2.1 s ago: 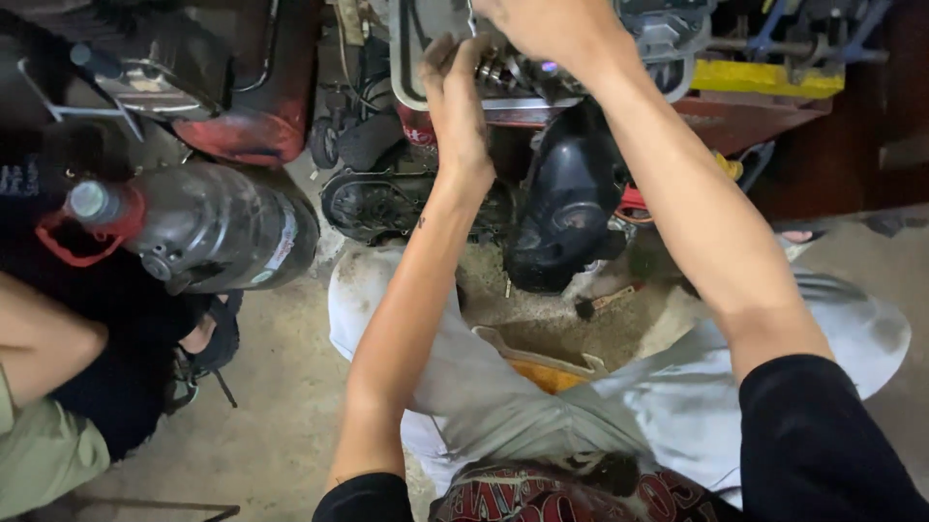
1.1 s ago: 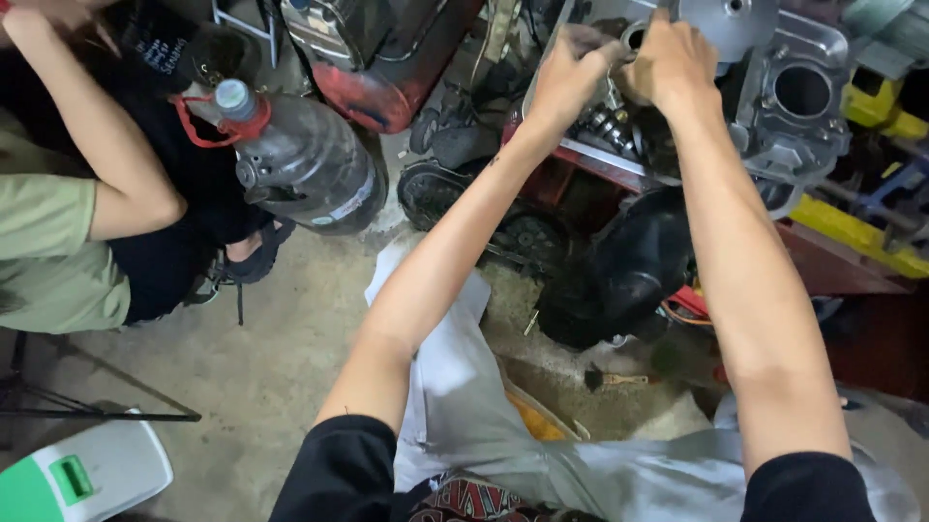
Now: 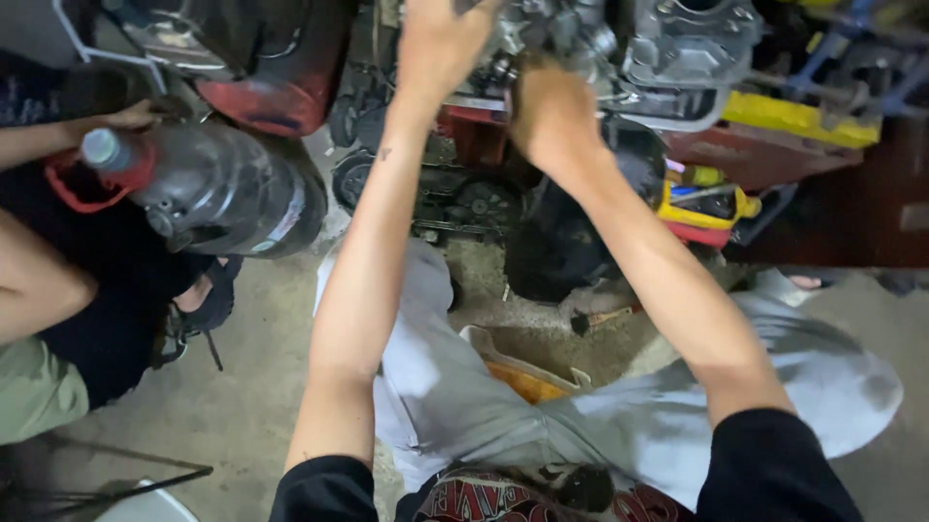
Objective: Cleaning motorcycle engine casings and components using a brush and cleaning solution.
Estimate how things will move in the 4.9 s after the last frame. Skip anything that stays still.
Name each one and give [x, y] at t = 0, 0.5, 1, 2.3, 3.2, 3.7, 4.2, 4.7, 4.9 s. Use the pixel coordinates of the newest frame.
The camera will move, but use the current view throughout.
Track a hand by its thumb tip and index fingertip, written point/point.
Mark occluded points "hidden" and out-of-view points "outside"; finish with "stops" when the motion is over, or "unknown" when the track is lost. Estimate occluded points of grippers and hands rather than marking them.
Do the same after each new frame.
grey metal carburetor body: [563, 32] [563, 32] [632, 54] [712, 114] outside outside outside [921, 192] outside
round grey carburetor cap: hidden hidden hidden [624, 32] [688, 127] [716, 184] [738, 181] [727, 226] [724, 219]
small metal intake manifold: [534, 2] [556, 3] stops
left hand: outside [498, 26]/[473, 36] [532, 33]/[516, 23] [636, 96]/[579, 66] [700, 176]/[696, 117] [691, 208]/[716, 147] [685, 213]/[703, 161] [689, 247]/[696, 191] [683, 232]/[695, 180]
right hand: [538, 112]/[537, 85] [529, 80]/[539, 67] [532, 111]/[538, 57] [586, 158]/[665, 121] [673, 227]/[710, 184] [700, 234]/[773, 142] [708, 200]/[737, 151] [679, 256]/[739, 183] [687, 228]/[747, 176]

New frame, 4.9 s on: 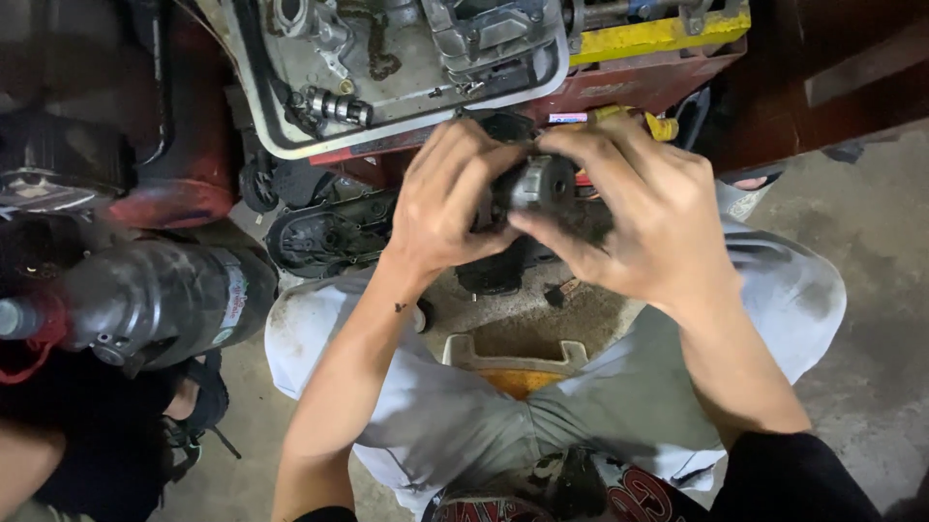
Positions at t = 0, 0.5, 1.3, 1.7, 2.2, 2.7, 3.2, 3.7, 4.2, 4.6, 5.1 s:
grey metal carburetor body: [511, 196] [528, 188] [508, 182] [512, 177] [510, 177] [507, 173] [513, 176] [512, 178] [517, 165] [502, 169] [499, 184]
round grey carburetor cap: [546, 184] [542, 173] [555, 165] [561, 151] [560, 151] [552, 149] [561, 147] [545, 148] [562, 140] [537, 143] [548, 175]
left hand: [532, 202]/[512, 151] [526, 193]/[525, 131] [539, 211]/[505, 86] [553, 202]/[507, 75] [556, 194]/[508, 71] [543, 192]/[479, 75] [556, 194]/[490, 68] [551, 192]/[497, 77] [551, 180]/[491, 61] [543, 187]/[484, 51] [541, 209]/[503, 55]
right hand: [518, 205]/[546, 135] [557, 132]/[569, 158] [548, 192]/[543, 128] [577, 212]/[549, 119] [576, 195]/[531, 158] [547, 194]/[532, 125] [569, 216]/[545, 78] [576, 181]/[512, 131] [549, 180]/[552, 103] [567, 208]/[517, 125] [590, 197]/[518, 165]

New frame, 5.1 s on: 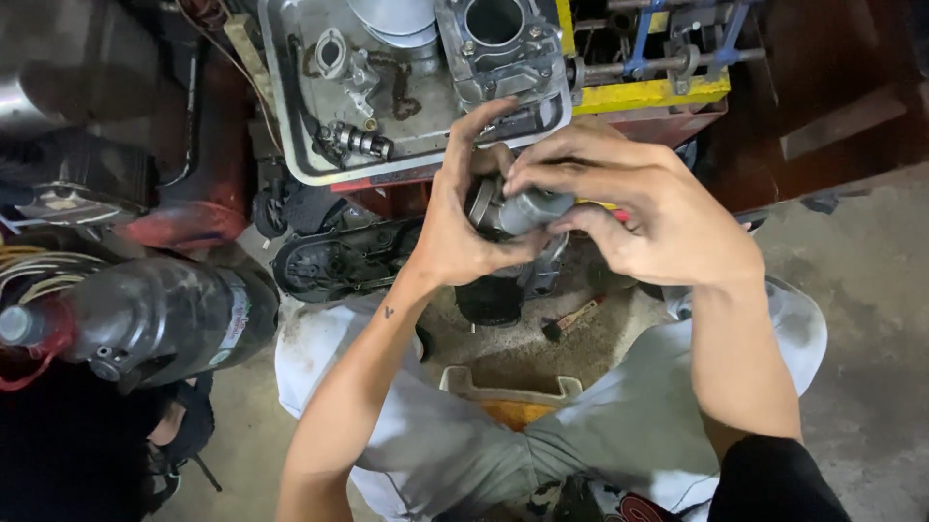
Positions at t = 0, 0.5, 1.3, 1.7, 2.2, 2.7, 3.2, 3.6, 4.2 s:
grey metal carburetor body: [501, 212] [502, 203] [503, 205] [508, 211] [507, 213] [501, 222] [506, 228] [510, 250] [518, 222]
round grey carburetor cap: [546, 203] [545, 181] [547, 181] [590, 166] [575, 189] [691, 143] [696, 227] [841, 197] [658, 119]
long coil spring: hidden hidden hidden [543, 188] [539, 206] [555, 225] [556, 229] [700, 182] [542, 100]
left hand: [539, 236]/[507, 100] [529, 230]/[495, 91] [533, 228]/[495, 90] [544, 234]/[505, 92] [545, 230]/[512, 107] [536, 242]/[498, 125] [532, 251]/[509, 150] [532, 252]/[515, 197] [557, 225]/[540, 172]
right hand: [583, 224]/[520, 194] [533, 223]/[522, 149] [536, 218]/[524, 158] [612, 200]/[570, 153] [575, 227]/[558, 167] [731, 130]/[679, 129] [596, 251]/[608, 191] [712, 201]/[729, 135] [614, 92]/[598, 84]

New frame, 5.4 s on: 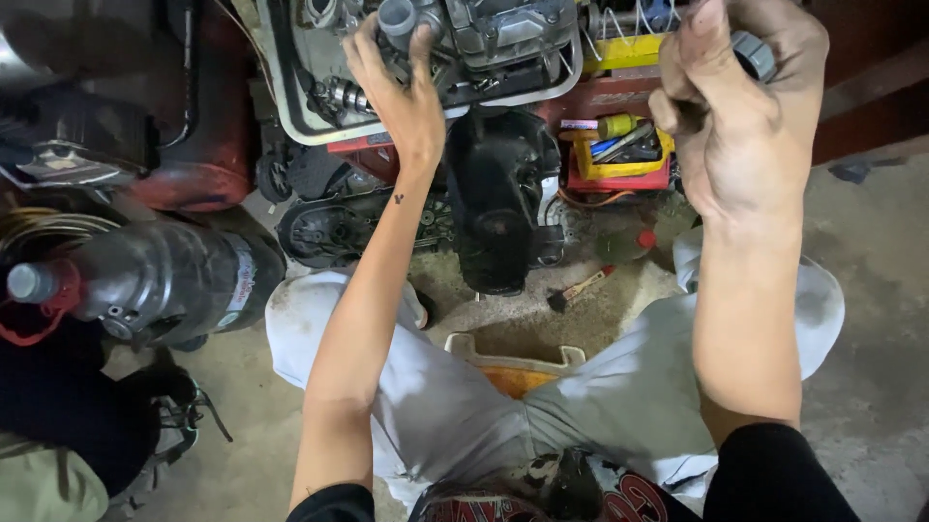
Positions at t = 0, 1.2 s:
grey metal carburetor body: [402, 26] [404, 57]
round grey carburetor cap: [750, 57] [716, 71]
long coil spring: [631, 22] [586, 60]
left hand: [429, 33]/[389, 15] [440, 52]/[387, 40]
right hand: [699, 17]/[689, 26] [669, 44]/[648, 21]

